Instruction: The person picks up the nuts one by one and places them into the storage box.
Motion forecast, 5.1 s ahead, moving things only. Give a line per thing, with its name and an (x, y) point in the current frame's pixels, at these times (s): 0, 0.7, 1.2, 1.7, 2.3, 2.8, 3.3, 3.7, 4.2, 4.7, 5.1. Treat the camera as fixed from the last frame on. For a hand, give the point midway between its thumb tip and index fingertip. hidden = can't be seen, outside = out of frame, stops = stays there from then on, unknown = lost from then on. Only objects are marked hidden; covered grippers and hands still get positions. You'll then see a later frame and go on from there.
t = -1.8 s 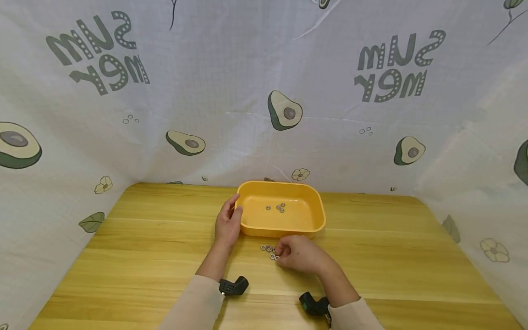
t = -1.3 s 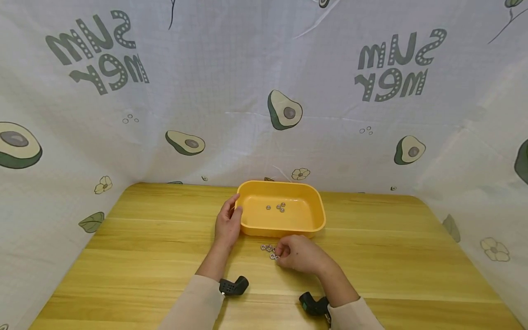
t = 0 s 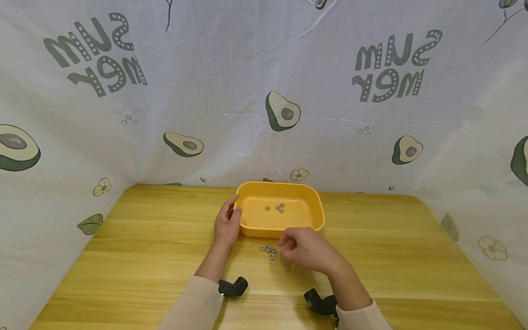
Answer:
small silver nut: (280, 247) (286, 236) (288, 231) (290, 226) (289, 224) (290, 214) (281, 209) (273, 209) stops
right hand: (292, 254) (296, 241) (297, 237) (299, 230) (297, 227) (300, 217) (290, 212) (283, 212) (281, 210) stops

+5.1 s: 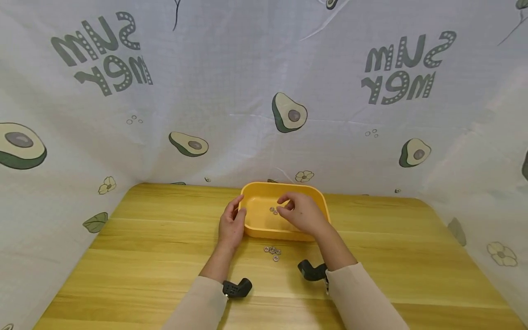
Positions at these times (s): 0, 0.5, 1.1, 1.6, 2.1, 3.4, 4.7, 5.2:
small silver nut: (278, 252) (278, 252) (278, 252) (278, 252) (278, 255) (279, 249) (289, 218) (283, 207)
right hand: (287, 209) (293, 219) (286, 243) (291, 258) (288, 261) (290, 257) (300, 222) (292, 209)

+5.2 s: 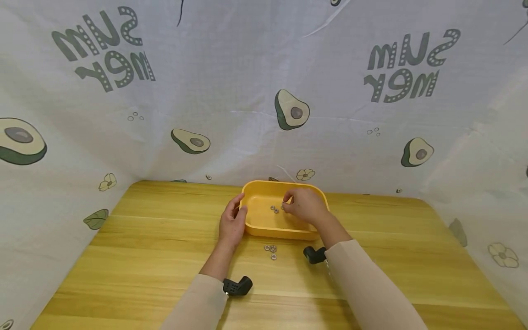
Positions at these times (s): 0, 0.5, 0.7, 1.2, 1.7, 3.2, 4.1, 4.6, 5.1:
right hand: (294, 207) (289, 205) (288, 205) (287, 202) (284, 199) (287, 246) (283, 264) stops

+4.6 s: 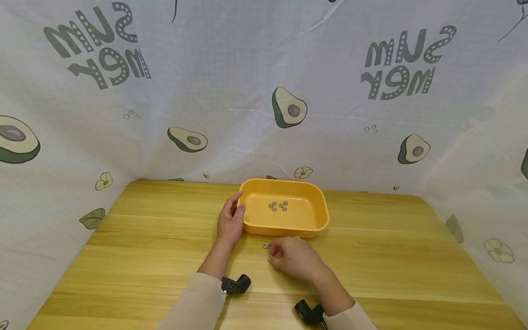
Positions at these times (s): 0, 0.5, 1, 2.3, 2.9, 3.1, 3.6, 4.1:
small silver nut: (270, 256) (269, 256) (275, 245) (283, 211) (275, 213) stops
right hand: (279, 261) (279, 262) (286, 252) (294, 214) (287, 216) (286, 216) (285, 215) (282, 213)

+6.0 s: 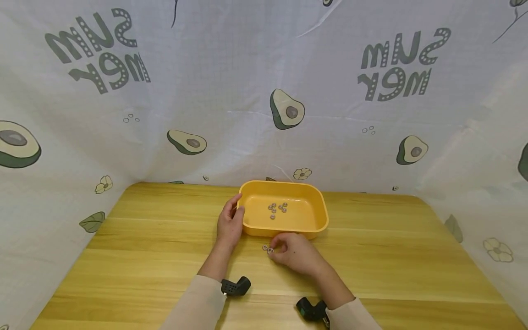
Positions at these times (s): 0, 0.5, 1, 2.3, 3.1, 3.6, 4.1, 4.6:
silver nut: (271, 250) (269, 251) (273, 243) (280, 210) (281, 215) stops
right hand: (278, 255) (279, 256) (283, 250) (290, 214) (290, 216) (288, 206) (281, 223) (275, 251)

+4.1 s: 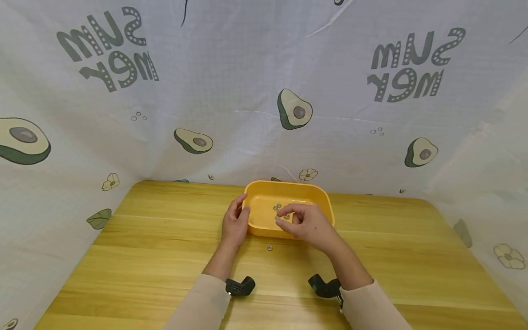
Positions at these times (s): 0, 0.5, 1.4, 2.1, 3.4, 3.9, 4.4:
small silver nut: (270, 247) (270, 247) (270, 252) (285, 225) (293, 211) (292, 215) (292, 215)
right hand: (287, 224) (280, 252) (279, 257) (294, 232) (303, 213) (301, 217) (300, 213)

